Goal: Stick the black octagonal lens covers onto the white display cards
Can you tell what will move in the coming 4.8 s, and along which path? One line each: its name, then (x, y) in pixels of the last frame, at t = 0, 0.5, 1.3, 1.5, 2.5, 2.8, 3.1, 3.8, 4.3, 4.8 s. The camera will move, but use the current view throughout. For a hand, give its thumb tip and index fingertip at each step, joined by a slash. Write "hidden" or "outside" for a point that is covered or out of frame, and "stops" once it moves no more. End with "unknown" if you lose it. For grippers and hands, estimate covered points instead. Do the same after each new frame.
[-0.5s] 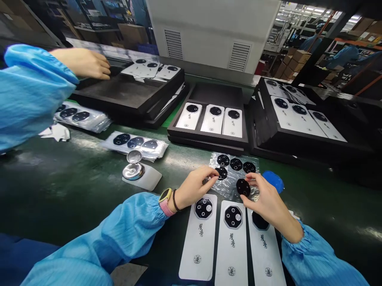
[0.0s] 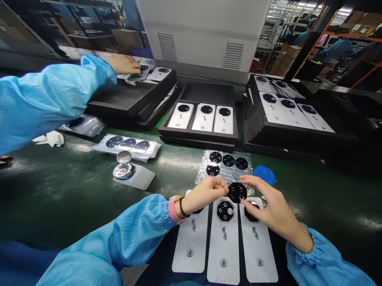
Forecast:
black octagonal lens cover: (237, 192) (235, 195) (226, 210) stops
left hand: (229, 191)/(225, 195) (227, 202)/(222, 209) (221, 243)/(227, 229) stops
right hand: (244, 195)/(238, 183) (238, 189)/(237, 190) (229, 199)/(223, 202) stops

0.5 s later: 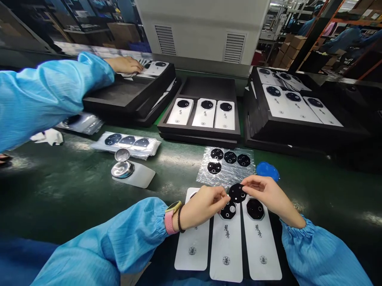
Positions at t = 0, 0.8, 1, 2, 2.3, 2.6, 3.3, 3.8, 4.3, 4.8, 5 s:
black octagonal lens cover: (238, 193) (228, 207) stops
left hand: (229, 200)/(224, 208) (223, 242)/(229, 227) stops
right hand: (241, 187)/(240, 188) (231, 197)/(225, 200) (230, 198)/(224, 201) (229, 198)/(222, 202) (230, 197)/(225, 201) (230, 198)/(224, 201) (231, 197)/(224, 200) (231, 197)/(226, 201) (231, 196)/(225, 201) stops

